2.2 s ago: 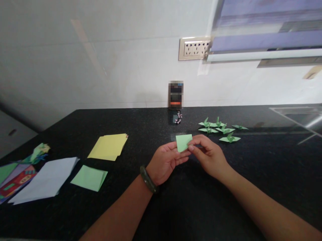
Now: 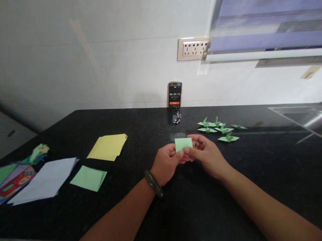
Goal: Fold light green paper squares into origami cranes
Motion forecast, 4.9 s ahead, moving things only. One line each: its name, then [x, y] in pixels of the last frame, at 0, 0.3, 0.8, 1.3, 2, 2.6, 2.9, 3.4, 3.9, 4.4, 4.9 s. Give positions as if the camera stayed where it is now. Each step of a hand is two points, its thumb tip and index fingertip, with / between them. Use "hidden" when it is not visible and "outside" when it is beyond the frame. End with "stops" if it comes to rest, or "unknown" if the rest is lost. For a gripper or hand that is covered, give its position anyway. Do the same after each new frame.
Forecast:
light green folded origami paper: [183, 145] [185, 146] [184, 146] [186, 140] [182, 152] [180, 154] [179, 155] [179, 156] [178, 157] stops
left hand: [188, 152]/[188, 149] [188, 152]/[185, 148] [189, 152]/[188, 156] [184, 147]/[186, 145] [180, 145]/[183, 147] [178, 143]/[183, 145] [178, 144]/[181, 146] [178, 144]/[181, 146] [178, 143]/[178, 147] stops
right hand: [185, 149]/[186, 140] [186, 147]/[188, 151] [185, 147]/[188, 152] [189, 143]/[192, 148] [183, 150]/[187, 154] [186, 152]/[178, 146] [187, 156]/[178, 151] [186, 157]/[177, 153] [184, 155]/[177, 156] [178, 157]/[184, 158] [177, 158]/[181, 161]

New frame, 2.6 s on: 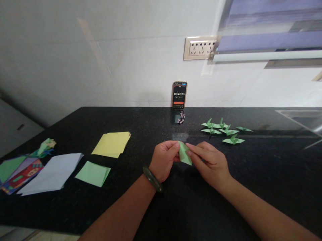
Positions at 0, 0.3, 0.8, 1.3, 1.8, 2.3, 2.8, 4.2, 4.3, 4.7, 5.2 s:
light green folded origami paper: [184, 154] [183, 155] [183, 156] [182, 157] [181, 158] [180, 159] [182, 159] [183, 159] stops
left hand: [183, 143]/[187, 146] [182, 144]/[185, 146] [182, 144]/[185, 147] [182, 143]/[182, 147] [182, 144]/[183, 148] [182, 145]/[182, 149] [182, 145]/[182, 150] [186, 147]/[183, 155] [185, 147]/[184, 154] [187, 148]/[185, 153] [183, 142]/[186, 152]
right hand: [191, 153]/[182, 146] [191, 156]/[182, 151] [189, 157]/[181, 153] [189, 155]/[181, 156] [181, 157]/[187, 159] [181, 158]/[185, 161] [184, 158]/[185, 163] [182, 159]/[185, 163] [180, 158]/[186, 164] [182, 159]/[189, 166] [183, 158]/[188, 165]

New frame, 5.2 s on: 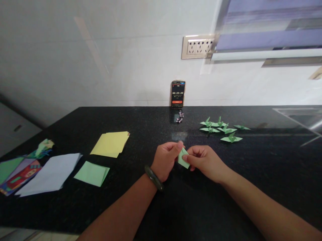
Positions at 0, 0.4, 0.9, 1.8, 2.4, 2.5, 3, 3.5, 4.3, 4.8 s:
light green folded origami paper: [183, 158] [183, 160] [182, 158] [185, 152] [186, 150] [185, 147] [187, 151] [188, 153] stops
left hand: [181, 141]/[185, 150] [185, 146]/[182, 154] [182, 144]/[180, 153] [181, 143]/[181, 152] [193, 152]/[192, 156] [190, 149]/[190, 153] [188, 149]/[184, 145] [188, 150]/[185, 147] [187, 147]/[187, 150] [186, 149]/[186, 152]
right hand: [182, 157]/[187, 163] [183, 151]/[186, 162] [184, 156]/[182, 160] [186, 148]/[188, 155] [189, 148]/[187, 145] [188, 148]/[188, 146] [187, 150]/[188, 149] [188, 150]/[186, 150] [190, 149]/[186, 144] [187, 150]/[188, 153]

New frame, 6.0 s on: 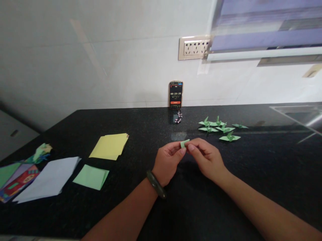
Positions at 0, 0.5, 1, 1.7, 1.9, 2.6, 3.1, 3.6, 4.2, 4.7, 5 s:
light green folded origami paper: [184, 144] [184, 149] [183, 149] [185, 150] [185, 151] [187, 157] [186, 152] [186, 154] [185, 156] [183, 158] [185, 152]
left hand: [189, 149]/[190, 143] [185, 147]/[179, 149] [185, 147]/[178, 147] [184, 147]/[182, 145] [186, 149]/[182, 145] [186, 152]/[184, 151] [184, 146]/[184, 149] [186, 150]/[185, 149] [184, 148]/[184, 154] [185, 149]/[184, 153] [187, 148]/[187, 151]
right hand: [189, 148]/[184, 149] [187, 146]/[188, 150] [185, 148]/[189, 153] [187, 148]/[185, 146] [186, 149]/[186, 148] [187, 152]/[187, 151] [191, 146]/[186, 142] [186, 150]/[185, 151] [186, 149]/[186, 154] [185, 151]/[184, 154] [187, 146]/[190, 151]

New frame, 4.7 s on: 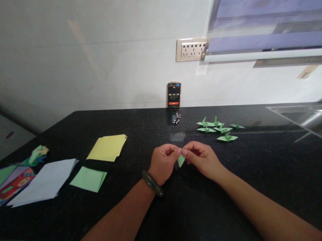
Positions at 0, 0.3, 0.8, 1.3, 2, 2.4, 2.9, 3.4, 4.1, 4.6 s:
light green folded origami paper: [181, 159] [183, 152] [185, 149] [185, 149] [180, 151] [178, 151] [180, 144] [180, 147] [184, 151] [184, 151]
left hand: [183, 150]/[182, 153] [184, 148]/[185, 151] [189, 153]/[188, 159] [185, 150]/[184, 157] [180, 145]/[178, 148] [176, 142]/[178, 149] [183, 149]/[181, 145] [180, 145]/[182, 144] [184, 148]/[185, 151] [185, 150]/[187, 152]
right hand: [182, 151]/[182, 154] [185, 147]/[187, 151] [185, 147]/[183, 149] [186, 143]/[188, 155] [182, 153]/[181, 148] [181, 157]/[179, 148] [186, 146]/[186, 149] [185, 146]/[185, 148] [189, 145]/[187, 150] [188, 146]/[189, 145]

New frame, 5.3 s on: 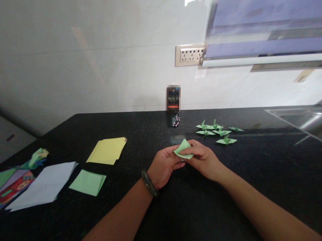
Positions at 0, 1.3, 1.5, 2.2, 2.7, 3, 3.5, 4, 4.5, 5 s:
light green folded origami paper: [184, 149] [186, 153] [186, 153] [187, 158] [187, 159] [187, 159] [187, 153] [188, 150] [185, 155] [186, 154]
left hand: [184, 155]/[187, 147] [175, 146]/[185, 149] [179, 148]/[186, 152] [186, 153]/[189, 154] [187, 154]/[189, 156] [187, 154]/[188, 156] [190, 156]/[189, 157] [186, 159]/[189, 151] [180, 148]/[186, 148] [187, 154]/[189, 151]
right hand: [184, 157]/[178, 156] [185, 150]/[185, 152] [185, 151]/[186, 154] [185, 149]/[185, 154] [186, 148]/[186, 154] [184, 150]/[184, 155] [190, 147]/[189, 151] [191, 144]/[193, 149] [187, 149]/[189, 154] [187, 148]/[190, 153]

